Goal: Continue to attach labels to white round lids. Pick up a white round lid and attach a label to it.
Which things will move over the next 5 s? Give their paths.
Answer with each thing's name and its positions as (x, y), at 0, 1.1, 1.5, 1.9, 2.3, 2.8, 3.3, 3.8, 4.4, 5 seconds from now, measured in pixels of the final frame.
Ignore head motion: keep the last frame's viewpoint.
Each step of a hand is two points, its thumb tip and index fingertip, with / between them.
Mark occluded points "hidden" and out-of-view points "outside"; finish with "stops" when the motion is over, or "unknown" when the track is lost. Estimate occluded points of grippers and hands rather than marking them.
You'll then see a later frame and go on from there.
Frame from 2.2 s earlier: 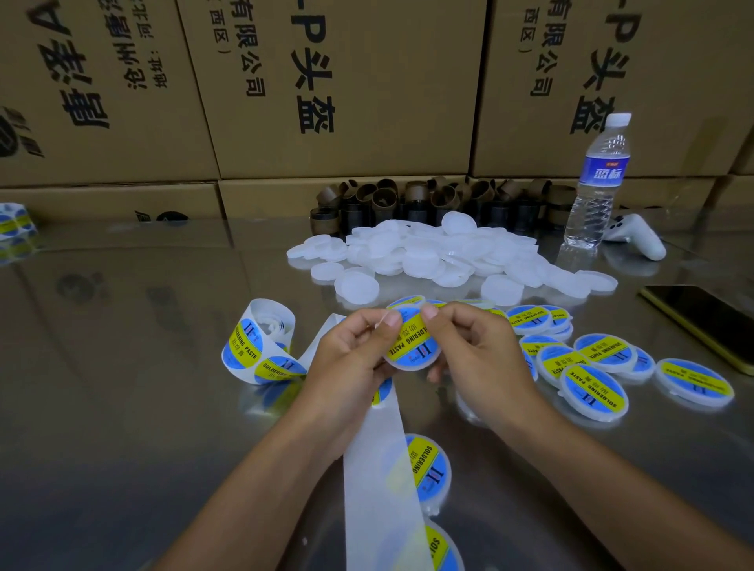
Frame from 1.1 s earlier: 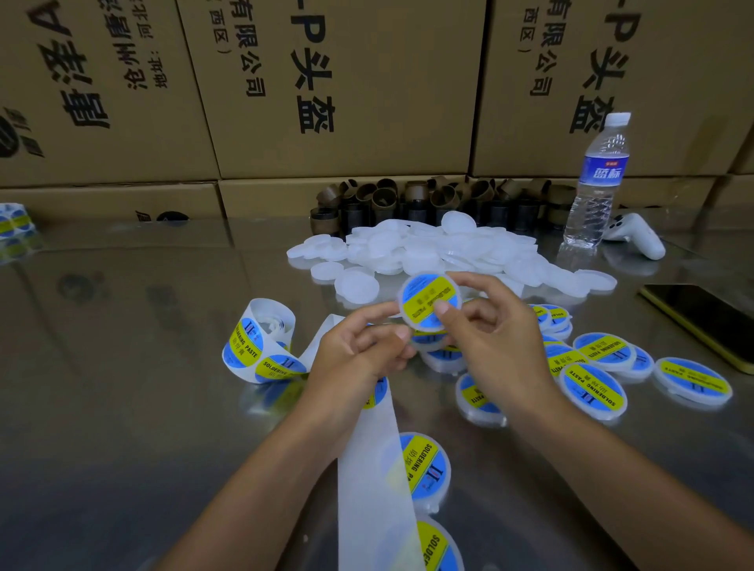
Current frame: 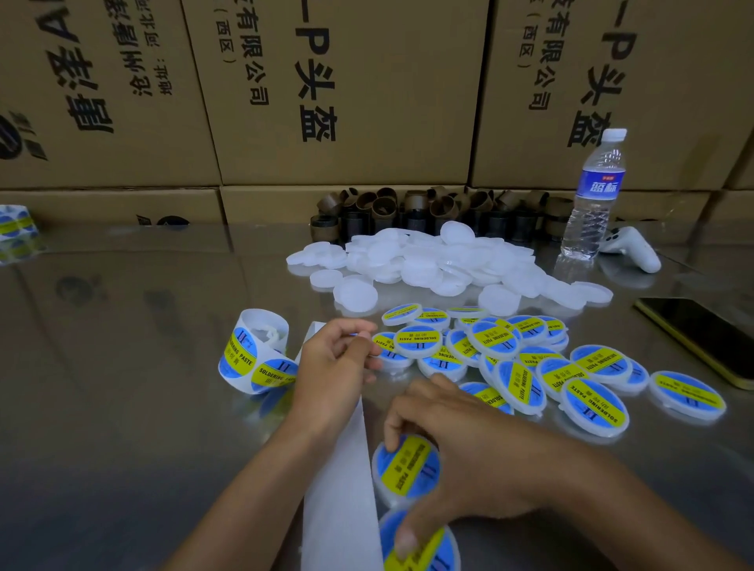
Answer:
white round lid with blue-yellow label: (408, 469) (397, 365) (397, 365) (397, 365) (397, 365) (397, 365) (397, 365) (397, 365) hidden hidden
white round lid with blue-yellow label: (419, 546) (428, 398) stops
roll of labels with trailing backing strip: (344, 433) (362, 428) (365, 411) (365, 411) (364, 417) (362, 406) (357, 413) (355, 427) (366, 415) (395, 399)
white round plastic lid: hidden hidden hidden hidden hidden (417, 271) (369, 258) (353, 328) (345, 331) (349, 356)
round blue-yellow sticker: hidden hidden hidden hidden hidden hidden (361, 391) (357, 406) (367, 387) (393, 348)
left hand: (363, 333)/(381, 326) (371, 324)/(386, 317) (377, 330)/(383, 333) (378, 333)/(384, 336) (378, 332)/(384, 338) (379, 332)/(385, 337) (335, 301)/(360, 311) (360, 304)/(375, 297) (346, 308)/(358, 292) (370, 317)/(380, 321)
right hand: (390, 535)/(386, 444) (428, 312)/(422, 306) (430, 258)/(439, 258) (418, 267)/(429, 266) (394, 273)/(428, 279) (400, 263)/(420, 264) (388, 249)/(388, 253) (379, 315)/(373, 325) (382, 352)/(385, 339) (414, 317)/(404, 317)

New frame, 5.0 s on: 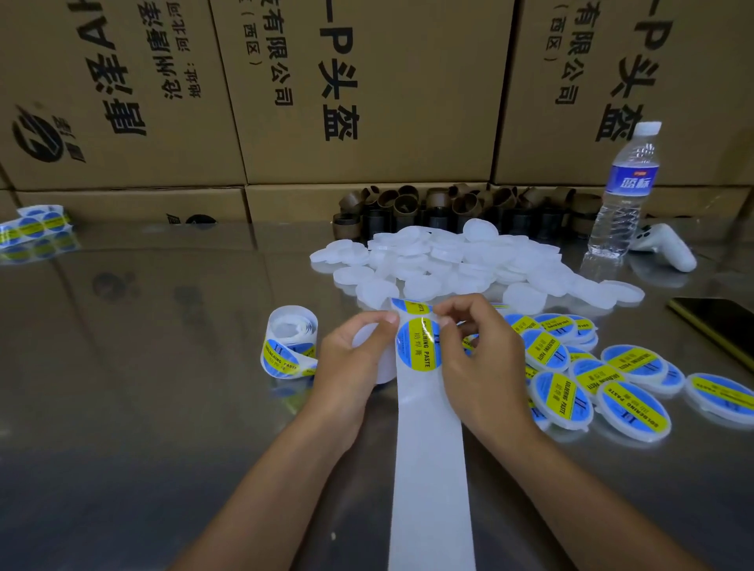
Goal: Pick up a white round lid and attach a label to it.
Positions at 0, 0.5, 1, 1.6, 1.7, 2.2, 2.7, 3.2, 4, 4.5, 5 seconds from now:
roll of labels with trailing backing strip: (424, 394) (415, 395) (413, 396) (404, 393) (403, 392) (400, 399) (406, 409) stops
white round plastic lid: (377, 351) (375, 342) (373, 344) (362, 335) (361, 335) (359, 335) (382, 342) (391, 346) (395, 343) stops
round blue-yellow sticker: (421, 344) (416, 343) (419, 347) (407, 353) (416, 351) (421, 254) (427, 261) (403, 307) (395, 342) stops
left hand: (397, 313)/(408, 317) (391, 310)/(411, 316) (399, 313)/(408, 318) (387, 312)/(397, 314) (386, 312)/(395, 315) (388, 315)/(391, 315) (363, 288)/(396, 309) (365, 296)/(423, 309) (364, 293)/(411, 310) (399, 310)/(420, 307) (412, 324)/(425, 307)
right hand: (441, 314)/(432, 314) (404, 333)/(409, 306) (405, 335)/(417, 321) (421, 335)/(415, 343) (437, 328)/(430, 335) (399, 354)/(403, 266) (429, 331)/(416, 270) (412, 305)/(411, 305) (395, 330)/(405, 325) (398, 332)/(411, 326) (403, 330)/(410, 329)

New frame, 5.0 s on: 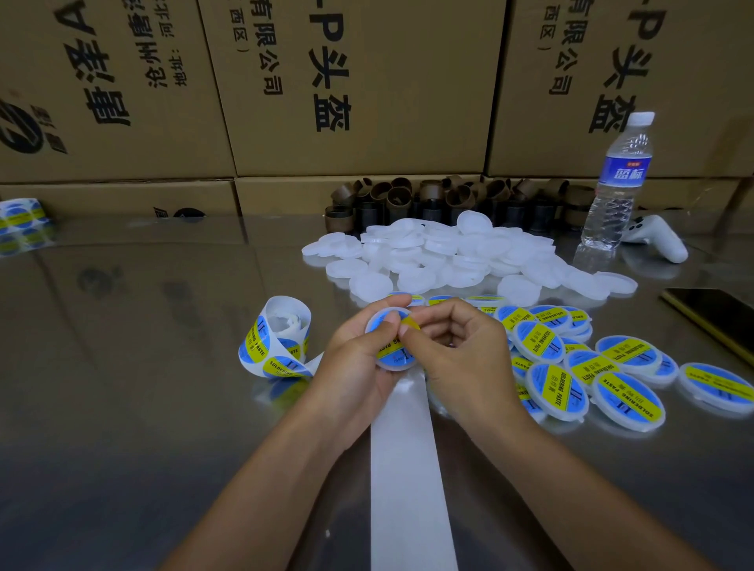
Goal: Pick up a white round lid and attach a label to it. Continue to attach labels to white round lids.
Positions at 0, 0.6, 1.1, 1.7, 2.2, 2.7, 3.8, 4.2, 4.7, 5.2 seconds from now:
roll of labels with trailing backing strip: (403, 406) (403, 406) (403, 406) (387, 408) (389, 408) (387, 405) (380, 378) (382, 367) (377, 381) (375, 393)
white round plastic lid: (394, 338) (400, 339) (399, 336) (402, 316) (408, 306) (427, 304) (457, 331) (457, 331) hidden hidden
round blue-yellow sticker: (394, 338) (400, 339) (399, 336) (402, 316) (408, 306) (427, 304) (458, 328) (458, 328) hidden hidden
white round plastic lid: hidden hidden hidden hidden hidden hidden (414, 280) (415, 282) (391, 274) (370, 325)
left hand: (407, 317)/(420, 299) (397, 303)/(427, 296) (391, 302)/(420, 292) (396, 305)/(418, 304) (398, 307)/(411, 301) (401, 309)/(409, 297) (366, 307)/(372, 328) (372, 306)/(380, 331) (353, 302)/(370, 308) (378, 292)/(389, 293)
right hand: (397, 323)/(405, 321) (407, 312)/(414, 319) (406, 308)/(404, 321) (412, 307)/(413, 302) (409, 310)/(418, 297) (448, 292)/(443, 284) (426, 260)/(426, 263) (405, 272)/(431, 268) (403, 266)/(403, 266) (388, 313)/(389, 312)

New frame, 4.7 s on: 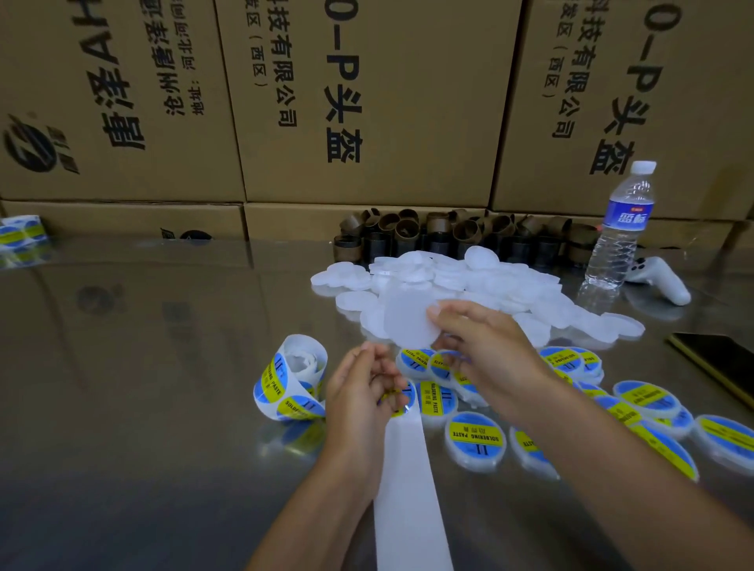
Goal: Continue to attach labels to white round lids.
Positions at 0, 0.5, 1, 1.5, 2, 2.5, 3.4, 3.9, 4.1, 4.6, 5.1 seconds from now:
roll of labels with trailing backing strip: (404, 436) (406, 450) (402, 446) (441, 427) (427, 429) (422, 433) (420, 433) (431, 444) (434, 446) (442, 452) (442, 452)
white round plastic lid: (411, 318) (390, 371) (386, 372) (362, 367) (366, 369) (370, 372) (366, 371) (367, 374) (357, 369) (401, 381) (404, 379)
round blue-yellow sticker: (402, 398) (411, 386) (421, 375) (431, 363) (420, 372) (423, 379) (455, 383) (422, 329) (427, 325) (439, 331) (410, 373)
left hand: (371, 344)/(389, 352) (401, 339)/(410, 338) (386, 335)/(400, 335) (365, 333)/(374, 331) (398, 347)/(383, 336) (407, 349)/(391, 336) (399, 351)/(385, 344) (400, 348)/(381, 340) (382, 332)/(374, 331) (381, 327)/(417, 346) (374, 327)/(437, 344)
right hand: (424, 310)/(424, 310) (409, 359)/(411, 359) (410, 374)/(414, 336) (447, 348)/(454, 328) (434, 354)/(431, 343) (424, 359)/(421, 351) (486, 334)/(464, 369) (404, 378)/(422, 326) (416, 370)/(426, 325) (468, 323)/(451, 324) (413, 359)/(425, 362)

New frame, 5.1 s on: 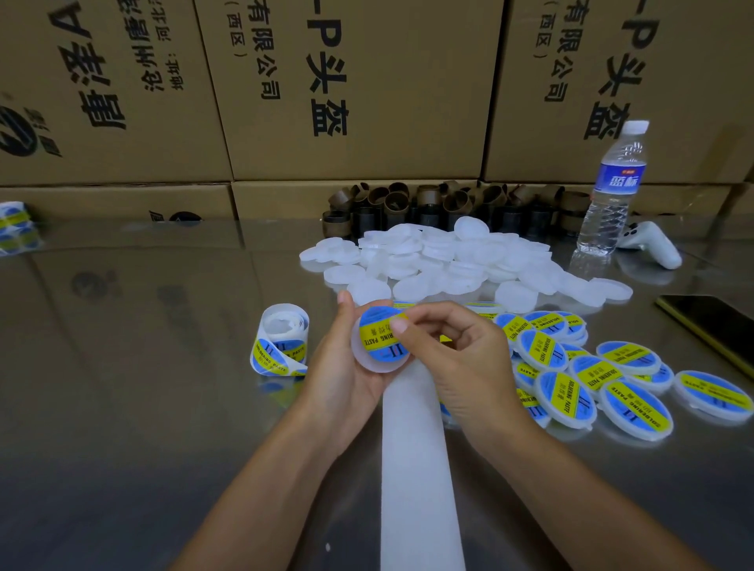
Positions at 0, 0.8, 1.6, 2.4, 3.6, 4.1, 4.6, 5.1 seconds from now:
white round plastic lid: (382, 341) (384, 341) (389, 346) (392, 345) (410, 323) (406, 317) (469, 317) (470, 338)
round blue-yellow sticker: (384, 333) (384, 340) (389, 346) (392, 345) (410, 323) (406, 317) (469, 315) (470, 337)
left hand: (350, 291)/(413, 305) (353, 286)/(403, 305) (396, 312)/(418, 303) (381, 301)/(419, 302) (428, 337)/(420, 308) (389, 307)/(408, 299) (361, 309)/(382, 305) (364, 308)/(382, 309)
right hand: (388, 321)/(399, 322) (388, 326)/(402, 326) (398, 328)/(406, 330) (401, 314)/(421, 331) (428, 299)/(422, 313) (409, 309)/(411, 306) (469, 310)/(476, 291) (480, 326)/(489, 308)

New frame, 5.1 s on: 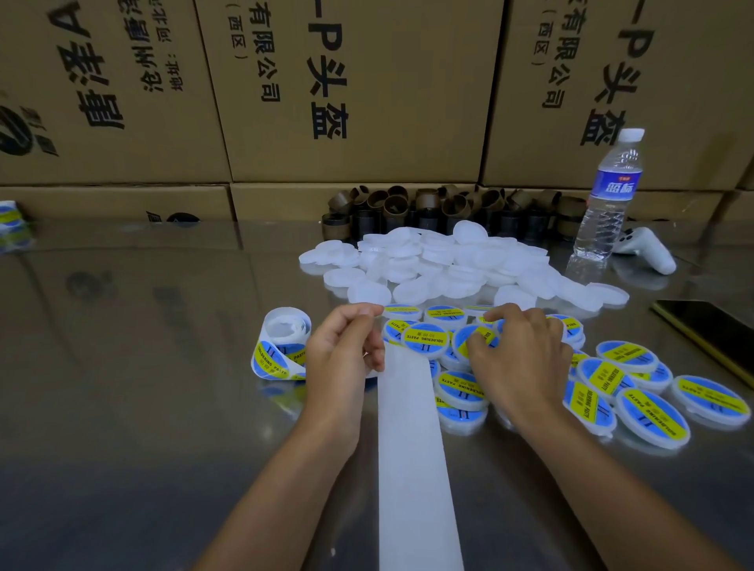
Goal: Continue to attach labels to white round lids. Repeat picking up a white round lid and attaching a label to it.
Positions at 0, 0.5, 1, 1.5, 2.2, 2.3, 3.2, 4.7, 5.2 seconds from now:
white round plastic lid: (475, 343) (457, 326) (457, 326) hidden hidden hidden hidden hidden hidden
round blue-yellow sticker: (475, 341) (456, 325) (456, 325) hidden hidden hidden hidden hidden hidden
white round plastic lid: (411, 292) (411, 292) (406, 289) (395, 279) (371, 331) (365, 329) (297, 305) (349, 327) hidden
left hand: (366, 312)/(385, 313) (373, 318)/(388, 333) (379, 323)/(396, 338) (375, 323)/(390, 333) (381, 306)/(392, 307) (372, 302)/(383, 294) (311, 274)/(325, 267) (379, 295)/(384, 311) unknown
right hand: (480, 330)/(489, 312) (432, 279)/(436, 285) (406, 288)/(425, 284) (415, 283)/(417, 286) (398, 330)/(396, 327) (407, 324)/(395, 324) (343, 341)/(363, 361) (408, 510)/(353, 489) unknown

